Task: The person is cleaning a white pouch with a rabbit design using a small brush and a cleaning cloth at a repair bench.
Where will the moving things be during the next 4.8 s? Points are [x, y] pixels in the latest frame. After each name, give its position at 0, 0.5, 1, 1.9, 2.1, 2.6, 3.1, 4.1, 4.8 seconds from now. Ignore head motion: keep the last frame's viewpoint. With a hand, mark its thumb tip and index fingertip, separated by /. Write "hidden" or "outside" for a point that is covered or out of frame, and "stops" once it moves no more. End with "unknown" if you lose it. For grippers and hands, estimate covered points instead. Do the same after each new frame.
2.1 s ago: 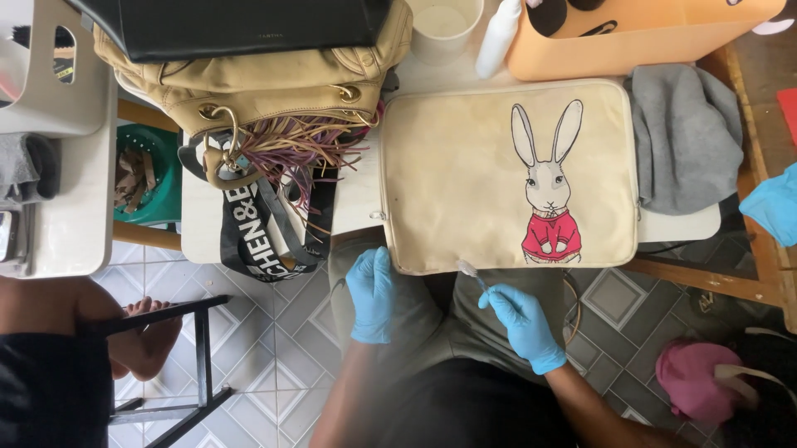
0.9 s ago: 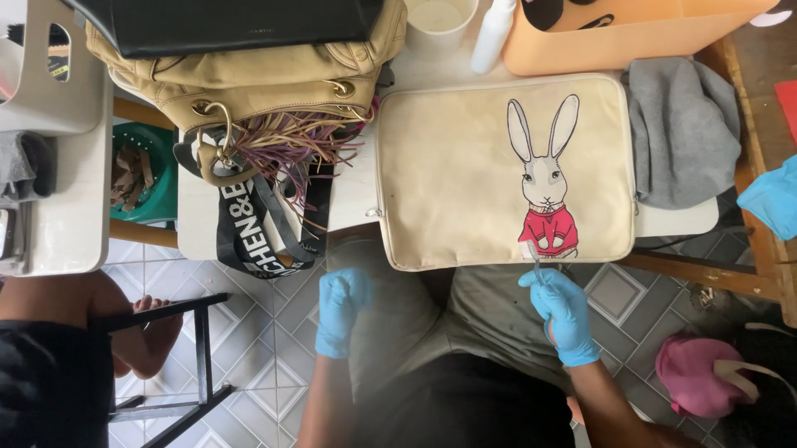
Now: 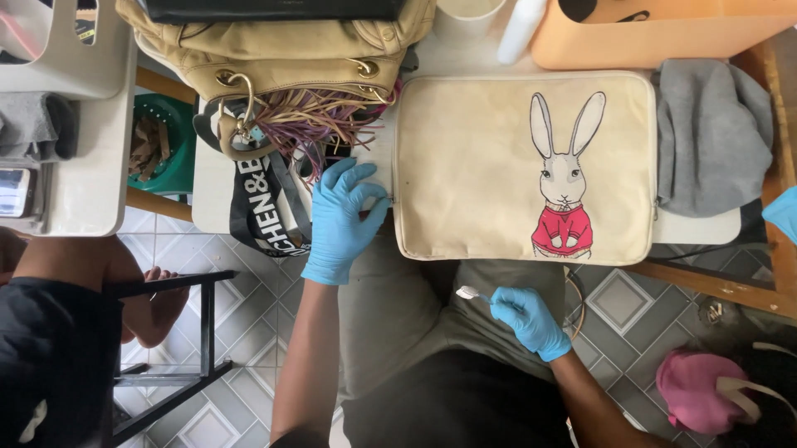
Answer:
small clear toothbrush: [486, 299] [493, 294] [501, 293] [496, 288] [519, 275] [591, 193] [572, 183] [508, 175] [477, 171]
left hand: [384, 201]/[381, 194] [377, 197]/[378, 190] [376, 188]/[371, 187] [377, 190]/[375, 175] [385, 192]/[378, 174] [414, 185]/[405, 138] [421, 188]/[418, 144] [425, 189]/[421, 135] [422, 190]/[413, 134]
right hand: [491, 303]/[500, 320] [496, 299]/[498, 314] [504, 301]/[511, 317] [513, 305]/[502, 290] [526, 296]/[517, 273] [602, 219]/[600, 187] [574, 199]/[576, 173] [537, 191]/[520, 167] [507, 183]/[482, 156]

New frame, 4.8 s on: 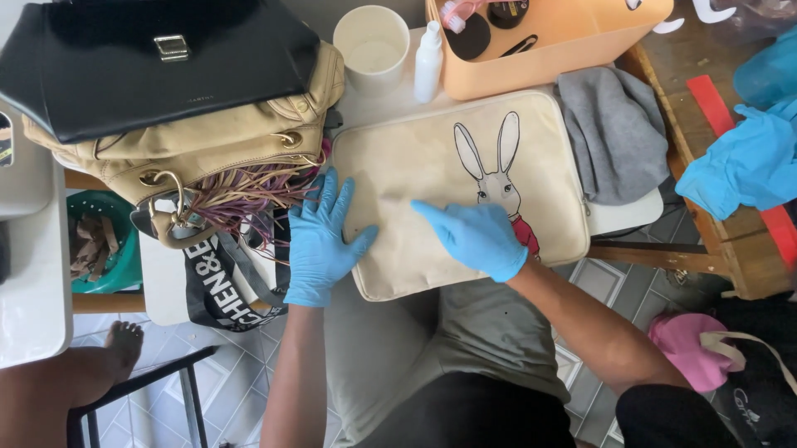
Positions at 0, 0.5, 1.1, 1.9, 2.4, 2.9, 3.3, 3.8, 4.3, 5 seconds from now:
small white spray bottle: [427, 65] [427, 65] [427, 65] [429, 134] [434, 168] [464, 65] [417, 64] [427, 69] stops
right hand: [448, 211]/[419, 192] [439, 212]/[408, 191] [426, 138]/[433, 110] [437, 151]/[412, 95] [435, 177]/[406, 153] [452, 60]/outside [400, 54]/[401, 26] [443, 54]/[453, 36] [444, 206]/[435, 198] [449, 220]/[418, 204]

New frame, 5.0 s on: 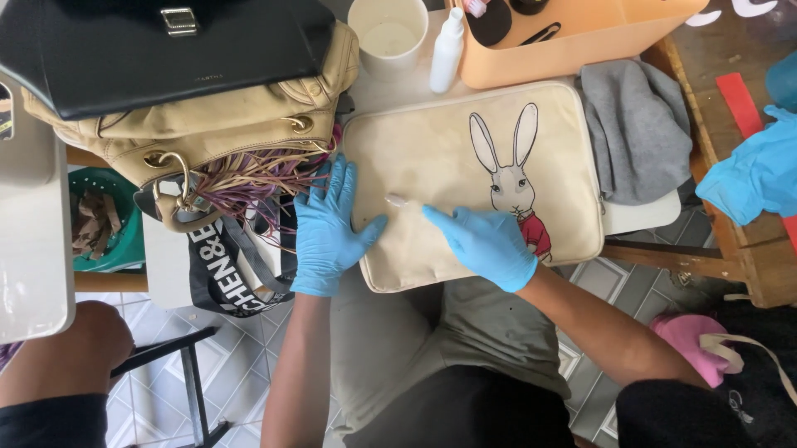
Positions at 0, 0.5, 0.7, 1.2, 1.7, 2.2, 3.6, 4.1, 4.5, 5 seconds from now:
small clear toothbrush: [421, 209] [438, 172] [442, 162] [415, 188] [397, 194] [402, 176] [392, 164] [394, 209] [421, 190] [403, 225]
left hand: [380, 223]/[352, 163] [380, 222]/[353, 163] [381, 222]/[354, 164] [381, 222]/[351, 161] [383, 222]/[342, 156] [384, 220]/[341, 156] [384, 222]/[341, 158] [394, 235]/[340, 159] stops
right hand: [460, 211]/[429, 194] [464, 192]/[435, 174] [462, 192]/[438, 173] [441, 197]/[412, 182] [435, 194]/[403, 179] [432, 181]/[404, 165] [420, 173]/[388, 154] [434, 209]/[400, 193] [446, 209]/[413, 194] [441, 229]/[409, 212]

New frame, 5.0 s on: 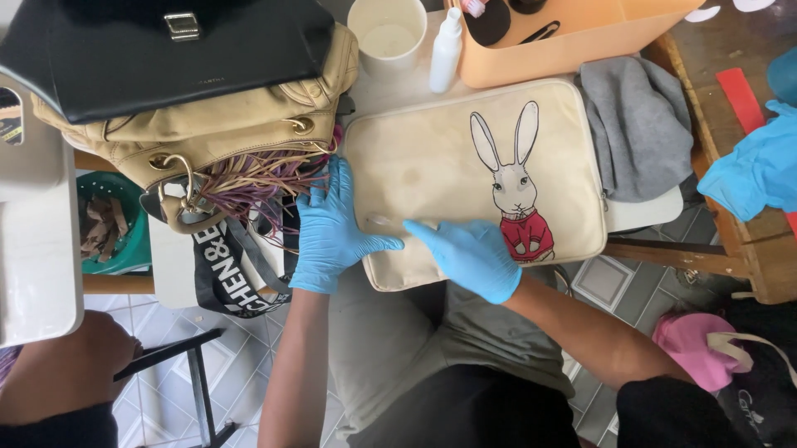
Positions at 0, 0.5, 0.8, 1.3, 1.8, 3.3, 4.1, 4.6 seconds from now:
small clear toothbrush: [406, 225] [431, 207] [437, 204] [458, 184] [427, 210] [411, 185] [423, 155] [432, 166]
left hand: [397, 240]/[345, 162] [399, 245]/[346, 162] [397, 245]/[346, 164] [397, 246]/[346, 164] [398, 243]/[345, 161] [397, 242]/[345, 163] [398, 242]/[345, 162] [397, 235]/[365, 180]
right hand: [445, 229]/[413, 213] [465, 221]/[435, 202] [466, 220]/[437, 200] [479, 215]/[452, 196] [461, 221]/[431, 202] [445, 188]/[417, 172] [445, 175]/[424, 155] [457, 192]/[441, 171]

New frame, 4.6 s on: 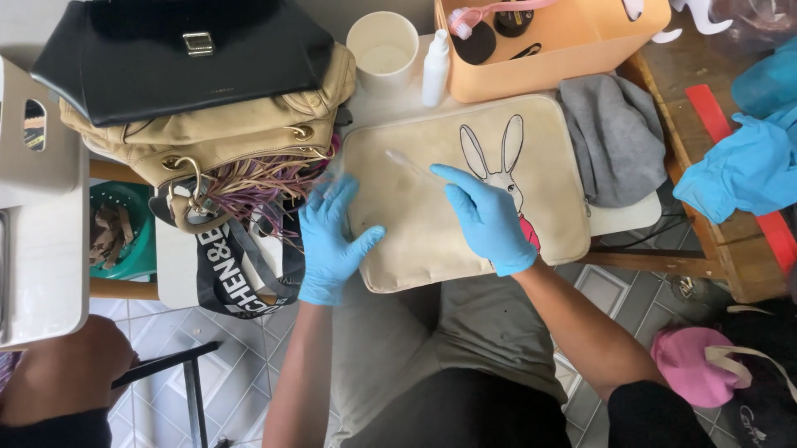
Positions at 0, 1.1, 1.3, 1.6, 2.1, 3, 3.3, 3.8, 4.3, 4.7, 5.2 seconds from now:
small clear toothbrush: [421, 171] [348, 200] [352, 204] [351, 208] [355, 203] [349, 195] [343, 186] [346, 189] stops
gray cleaning cloth: [613, 139] [442, 166] [411, 202] [415, 167] [418, 188] [406, 164] [405, 193] [401, 185] [411, 155] [426, 165] [417, 186]
left hand: [390, 236]/[359, 185] [353, 206]/[341, 215] [347, 206]/[338, 221] [346, 204]/[340, 217] [343, 202]/[344, 212] [343, 205]/[339, 210] [344, 201]/[331, 202] [346, 204]/[337, 204] [340, 200]/[337, 202] [341, 201]/[338, 204] [341, 205]/[334, 211]
right hand: [444, 194]/[429, 175] [483, 189]/[466, 164] [377, 244]/[369, 214] [420, 164]/[407, 153] [406, 215]/[395, 205] [395, 162]/[379, 150] [399, 199]/[397, 190] [386, 220]/[392, 207] [399, 189]/[392, 175] [435, 175]/[424, 142] [405, 237]/[385, 230]

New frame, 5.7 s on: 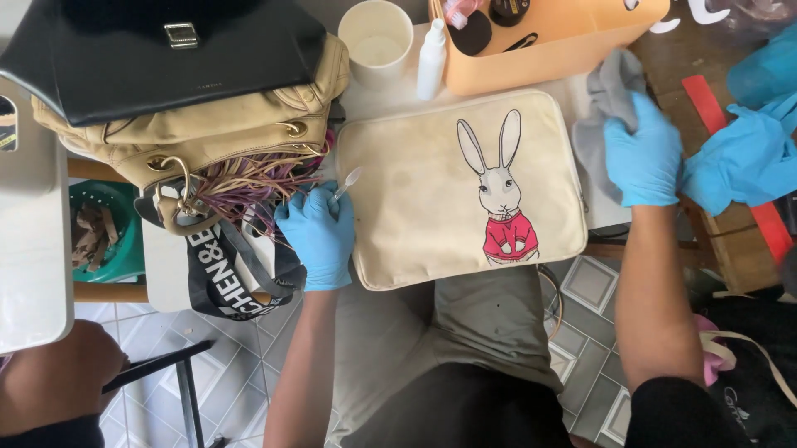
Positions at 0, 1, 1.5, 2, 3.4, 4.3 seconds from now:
small clear toothbrush: [341, 190] [432, 57] [377, 54] [376, 43] [420, 72] [412, 187]
left hand: [333, 202]/[331, 209] [379, 197]/[354, 154] [352, 214]/[340, 183] [350, 213]/[339, 184] [343, 218]/[343, 182] [351, 232]/[337, 190]
right hand: [617, 124]/[618, 95] [459, 115]/[440, 86] [419, 81]/[406, 84] [415, 71]/[401, 73] [451, 97]/[446, 79] [457, 197]/[440, 185]

